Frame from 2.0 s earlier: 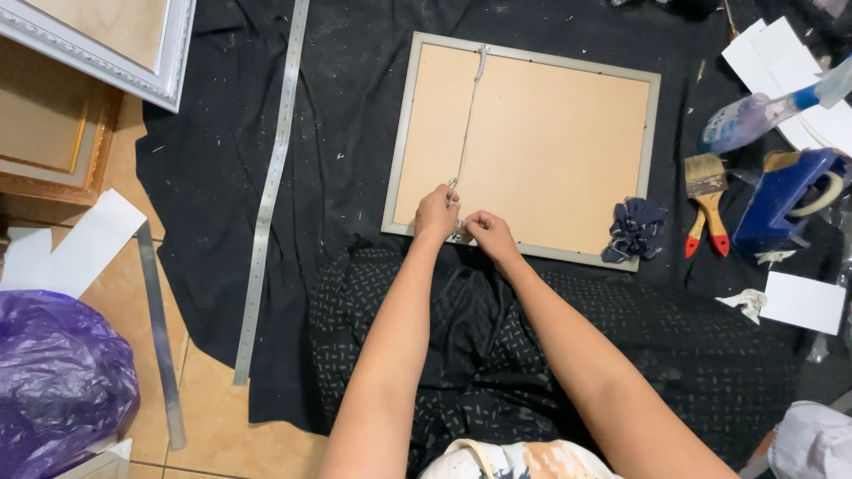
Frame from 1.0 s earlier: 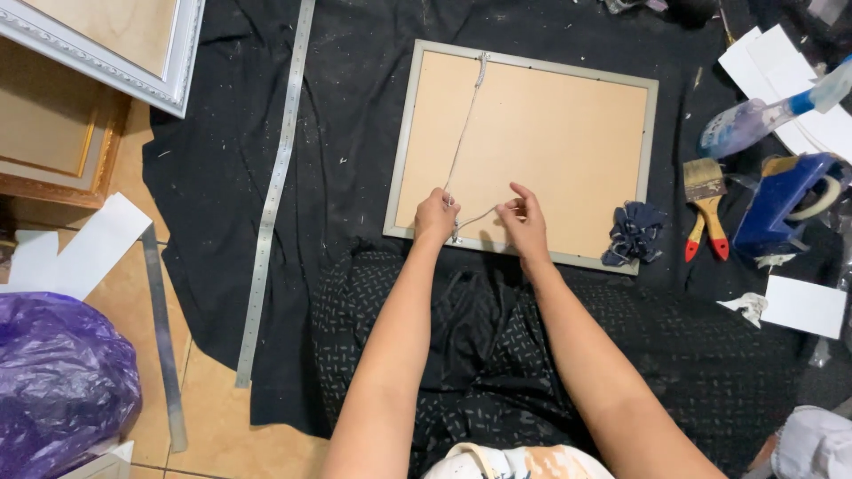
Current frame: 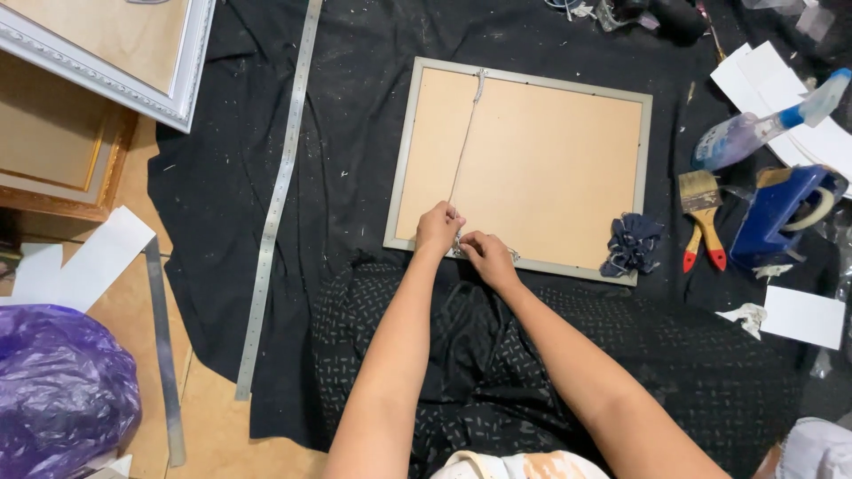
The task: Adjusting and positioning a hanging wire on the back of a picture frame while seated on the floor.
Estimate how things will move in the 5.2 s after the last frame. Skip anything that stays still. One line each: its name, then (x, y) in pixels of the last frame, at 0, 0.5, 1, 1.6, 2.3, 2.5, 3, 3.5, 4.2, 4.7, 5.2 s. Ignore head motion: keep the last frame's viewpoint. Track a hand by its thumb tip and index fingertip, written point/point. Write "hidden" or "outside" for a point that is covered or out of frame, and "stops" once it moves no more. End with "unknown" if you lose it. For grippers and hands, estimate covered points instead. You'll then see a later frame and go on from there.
right hand: (461, 248)/(462, 245) (460, 245)/(465, 236) (463, 241)/(467, 236) (465, 241)/(466, 240) (506, 229)/(507, 230) (507, 224)/(504, 224) (558, 219)/(558, 203) (462, 238)/(458, 218) (459, 241)/(465, 240) stops

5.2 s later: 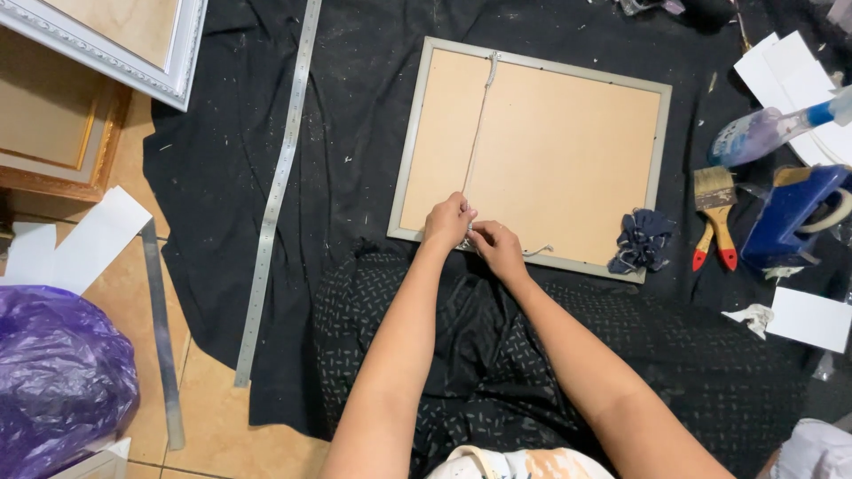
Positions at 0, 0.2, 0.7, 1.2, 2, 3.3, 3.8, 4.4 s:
right hand: (469, 235)/(471, 231) (471, 233)/(475, 234) (477, 230)/(483, 236) (471, 237)/(480, 245) (528, 209)/(516, 220) (469, 236)/(472, 234) (465, 239)/(470, 232) (467, 233)/(471, 224)

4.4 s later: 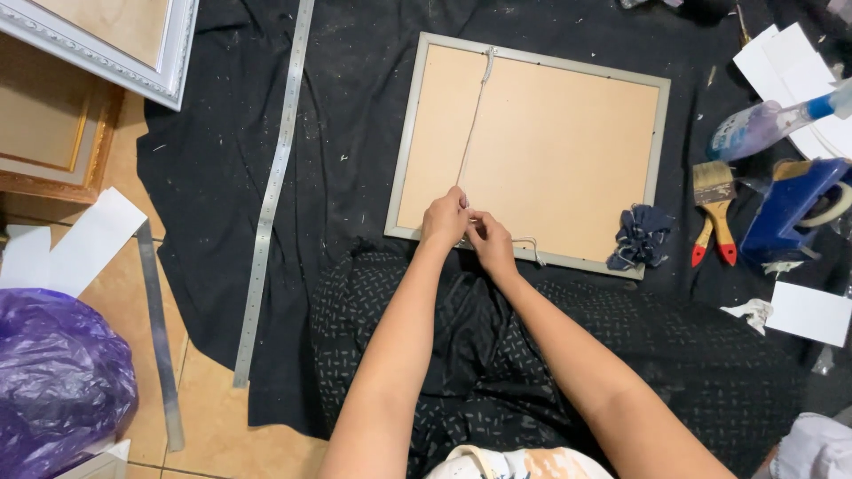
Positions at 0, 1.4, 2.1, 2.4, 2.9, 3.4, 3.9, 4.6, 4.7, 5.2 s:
right hand: (465, 229)/(468, 220) (469, 230)/(471, 231) (473, 228)/(487, 242) (480, 221)/(493, 238) (522, 193)/(508, 214) (515, 194)/(534, 178) (469, 231)/(471, 226) (457, 223)/(463, 217) (455, 224)/(463, 220) (461, 229)/(470, 229)

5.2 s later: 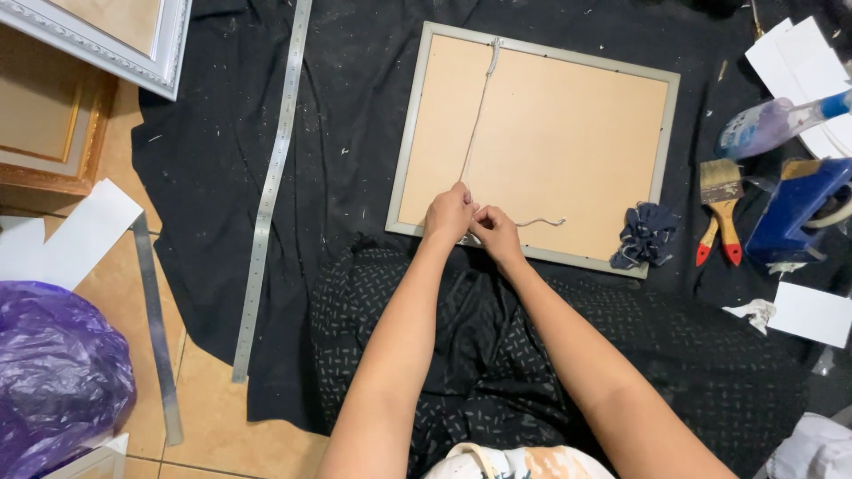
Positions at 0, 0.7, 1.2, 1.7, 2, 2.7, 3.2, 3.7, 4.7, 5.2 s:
right hand: (464, 223)/(473, 224) (465, 223)/(471, 221) (469, 220)/(472, 223) (470, 222)/(476, 236) (472, 221)/(483, 235) (559, 191)/(563, 200) (473, 222)/(476, 218) (472, 229)/(474, 223) (465, 226)/(468, 222) (464, 225)/(467, 226)

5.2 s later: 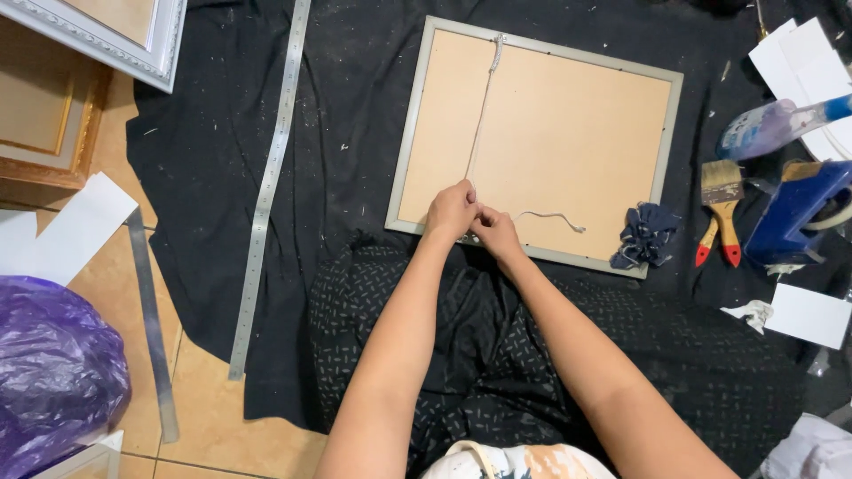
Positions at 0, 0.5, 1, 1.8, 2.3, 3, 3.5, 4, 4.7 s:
right hand: (464, 222)/(468, 224) (469, 222)/(475, 222) (472, 225)/(477, 232) (580, 183)/(571, 200) (477, 219)/(477, 197) (470, 226)/(472, 222) (475, 223)/(477, 211) stops

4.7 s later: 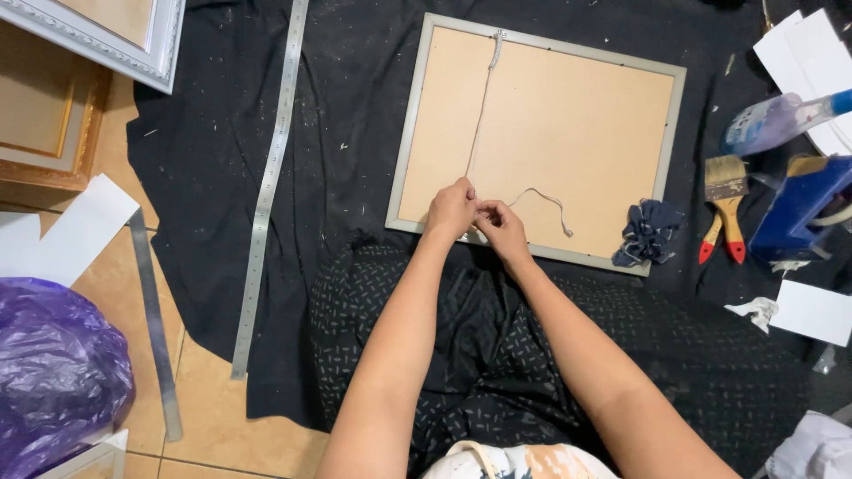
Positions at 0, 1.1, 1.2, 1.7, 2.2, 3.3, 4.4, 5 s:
right hand: (471, 218)/(475, 209) (481, 212)/(485, 211) (482, 211)/(486, 209) (479, 215)/(482, 209) (487, 213)/(485, 208) (556, 211)/(571, 173) (470, 224)/(474, 220) (474, 222)/(482, 216)

